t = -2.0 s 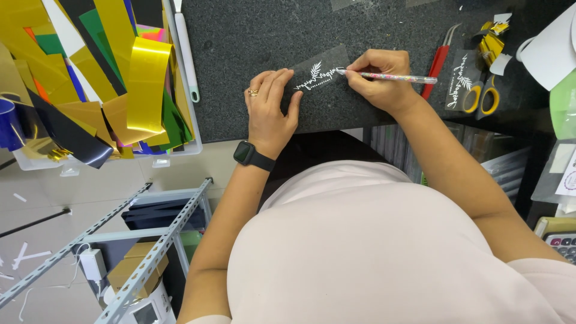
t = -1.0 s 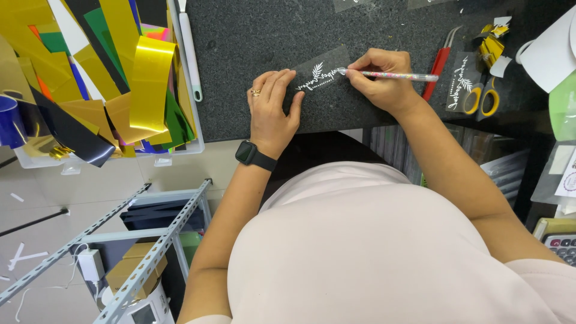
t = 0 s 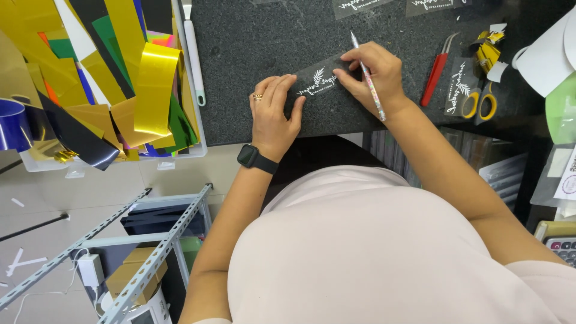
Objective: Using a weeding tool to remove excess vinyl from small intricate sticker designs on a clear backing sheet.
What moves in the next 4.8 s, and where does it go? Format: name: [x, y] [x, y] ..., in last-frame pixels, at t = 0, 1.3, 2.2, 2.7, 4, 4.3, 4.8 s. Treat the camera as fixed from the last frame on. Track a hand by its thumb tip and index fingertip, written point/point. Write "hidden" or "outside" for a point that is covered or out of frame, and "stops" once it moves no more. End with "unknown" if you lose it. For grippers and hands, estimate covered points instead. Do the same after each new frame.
pink patterned weeding pen: [368, 77] [375, 108] [360, 117] [361, 117] [361, 116] [362, 115] [365, 113]
right hand: [335, 68]/[344, 60] [346, 90]/[347, 82] [327, 99]/[332, 105] [327, 100]/[332, 104] [327, 100]/[332, 103] stops

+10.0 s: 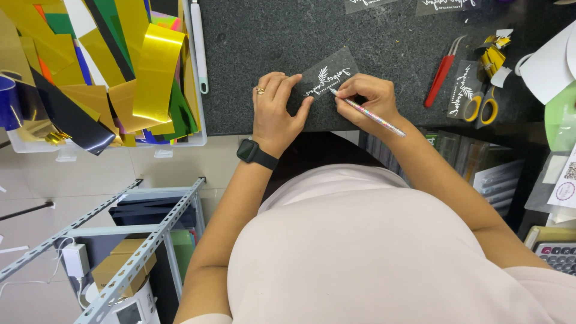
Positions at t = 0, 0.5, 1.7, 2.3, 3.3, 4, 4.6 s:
pink patterned weeding pen: [367, 112] [376, 108] [373, 109] [368, 112] [380, 99] [366, 119] [352, 128]
right hand: [332, 97]/[338, 97] [336, 96]/[342, 94] [334, 95]/[340, 95] [332, 98]/[337, 98] [360, 69]/[353, 67] [344, 93]/[335, 87] [334, 106]/[324, 105]

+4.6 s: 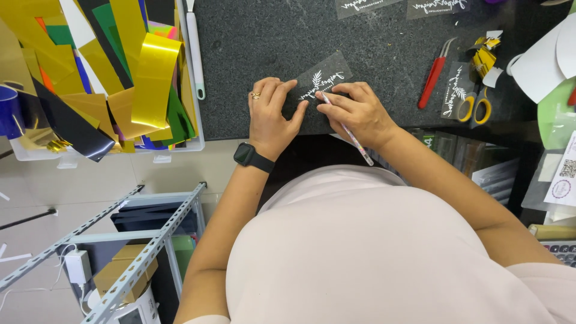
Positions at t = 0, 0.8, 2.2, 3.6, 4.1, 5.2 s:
pink patterned weeding pen: [347, 130] [373, 94] [343, 118] [382, 99] [412, 79] [374, 125]
clear sheet with white lettering and leaf design: [322, 81] [321, 81] [311, 92] [291, 30] stops
left hand: [305, 100]/[297, 83] [305, 100]/[295, 85] [290, 99]/[286, 80] [265, 32]/[266, 25] [318, 59]/[318, 62] [350, 166]/[356, 161]
right hand: [328, 109]/[318, 107] [357, 69]/[347, 61] [320, 114]/[318, 82] [376, 72]/[371, 75] [401, 47]/[407, 48] [350, 124]/[369, 90]

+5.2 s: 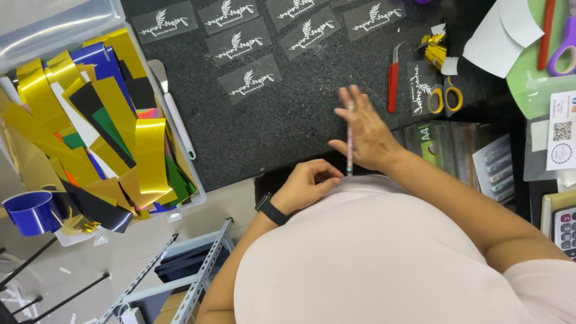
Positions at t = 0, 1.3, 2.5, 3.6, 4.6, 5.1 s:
pink patterned weeding pen: [349, 140] [342, 172] [347, 188] [350, 83] stops
bunch of gold vinyl scraps: [436, 50] [436, 50] [436, 50] [435, 45] [449, 45] [505, 20]
left hand: [338, 182]/[342, 176] [326, 137]/[351, 140] [331, 149]/[347, 153] [331, 141]/[355, 154] [419, 72]/[425, 75] [418, 65]/[430, 75]
right hand: [328, 143]/[336, 109] [334, 194]/[312, 155] [328, 185]/[329, 182] [433, 66]/[432, 25] [454, 44]/[447, 32] [517, 40]/[514, 27]

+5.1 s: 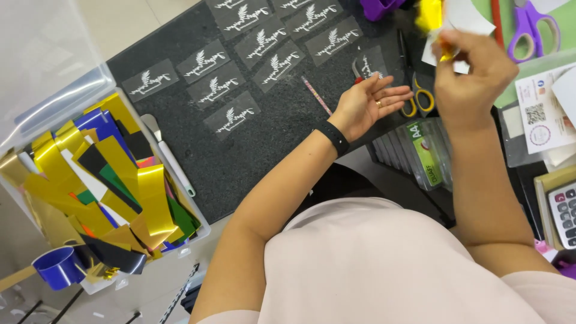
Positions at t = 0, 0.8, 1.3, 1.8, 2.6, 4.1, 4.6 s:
bunch of gold vinyl scraps: [435, 27] [152, 191] outside [94, 184] [76, 201] hidden hidden
left hand: [377, 73]/[393, 79] [142, 171]/[160, 176] outside [89, 185]/[106, 187] outside/[44, 180] outside outside
right hand: [449, 42]/[442, 33] [147, 198]/[152, 202] [154, 145]/[153, 141] [167, 142]/[165, 133] [123, 175]/[135, 172] outside outside

